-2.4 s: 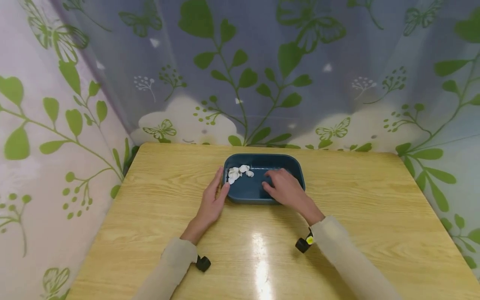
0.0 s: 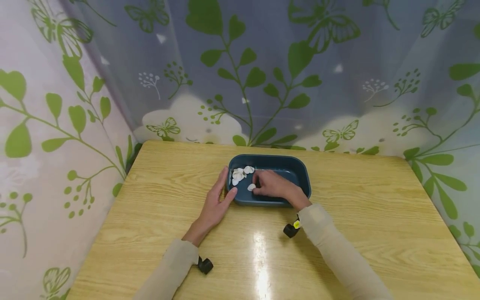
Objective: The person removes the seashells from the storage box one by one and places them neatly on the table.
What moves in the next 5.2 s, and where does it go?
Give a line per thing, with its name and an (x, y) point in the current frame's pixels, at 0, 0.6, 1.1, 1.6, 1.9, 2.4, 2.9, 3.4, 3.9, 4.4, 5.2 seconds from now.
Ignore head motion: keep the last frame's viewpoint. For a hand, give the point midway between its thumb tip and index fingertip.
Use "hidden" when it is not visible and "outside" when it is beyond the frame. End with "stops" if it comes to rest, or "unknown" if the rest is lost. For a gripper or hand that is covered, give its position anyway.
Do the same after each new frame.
white seashell: (251, 187) (254, 188) (254, 189) (249, 210) (245, 233) (241, 223) stops
cream seashell: (239, 177) (239, 177) (239, 177) (239, 177) (239, 177) (239, 177) (239, 177) (239, 177) (239, 177) (244, 179) (250, 188)
right hand: (253, 185) (254, 186) (255, 187) (250, 208) (247, 228) (241, 220) (243, 214) (250, 185) (240, 177) (242, 179) (254, 189)

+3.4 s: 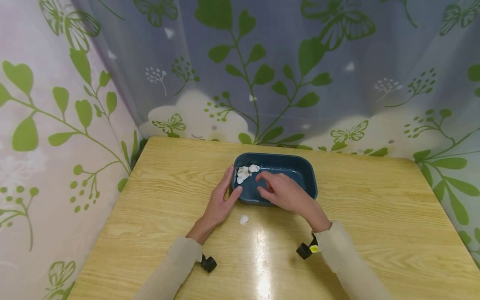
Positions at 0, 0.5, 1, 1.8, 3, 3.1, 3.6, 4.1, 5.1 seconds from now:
cream seashell: (245, 175) (245, 175) (249, 178) (255, 187) (256, 187) (256, 187) (256, 188) (256, 188) (257, 209)
right hand: (256, 184) (246, 176) (247, 178) (259, 188) (255, 186) (255, 186) (255, 186) (255, 186) (258, 208)

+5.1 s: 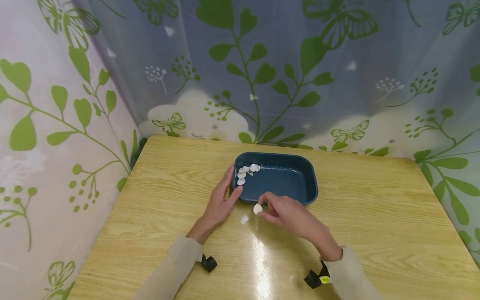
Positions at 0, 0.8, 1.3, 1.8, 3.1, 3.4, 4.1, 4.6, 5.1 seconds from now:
cream seashell: (258, 209) (257, 221) stops
white seashell: (241, 182) (241, 182) (241, 182) (241, 182) (253, 185) (254, 185) (253, 185) (255, 185) (258, 186)
right hand: (258, 207) (256, 218) (259, 211) (249, 185) (255, 183) (258, 183) (252, 183) (255, 184) (256, 183)

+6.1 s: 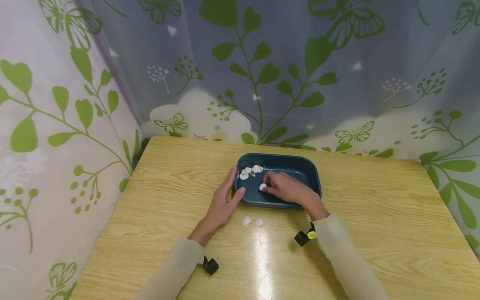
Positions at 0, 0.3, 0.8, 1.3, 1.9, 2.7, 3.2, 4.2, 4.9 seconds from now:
white seashell: (263, 187) (266, 189) (270, 210) (271, 230) (269, 223) stops
right hand: (263, 186) (265, 188) (269, 208) (271, 226) (269, 220) (275, 203) (266, 185) (245, 175) (244, 179)

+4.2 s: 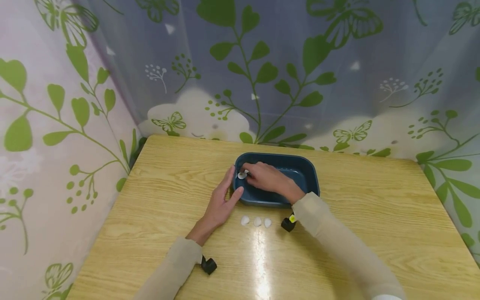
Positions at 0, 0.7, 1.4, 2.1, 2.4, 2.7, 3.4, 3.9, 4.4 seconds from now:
white seashell: (241, 176) (243, 179) (246, 182) (247, 183) (249, 184) (250, 184) (251, 186) (253, 187) (257, 188)
right hand: (243, 175) (242, 178) (246, 182) (247, 182) (248, 182) (249, 182) (252, 184) (252, 185) (256, 186)

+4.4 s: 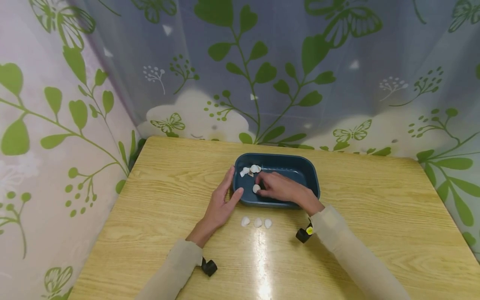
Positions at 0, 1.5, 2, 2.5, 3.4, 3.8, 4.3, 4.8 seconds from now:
white seashell: (257, 188) (278, 228) (278, 224) stops
right hand: (256, 187) (278, 225) (277, 221) (275, 199) (262, 170) (254, 169) (254, 174) (256, 177)

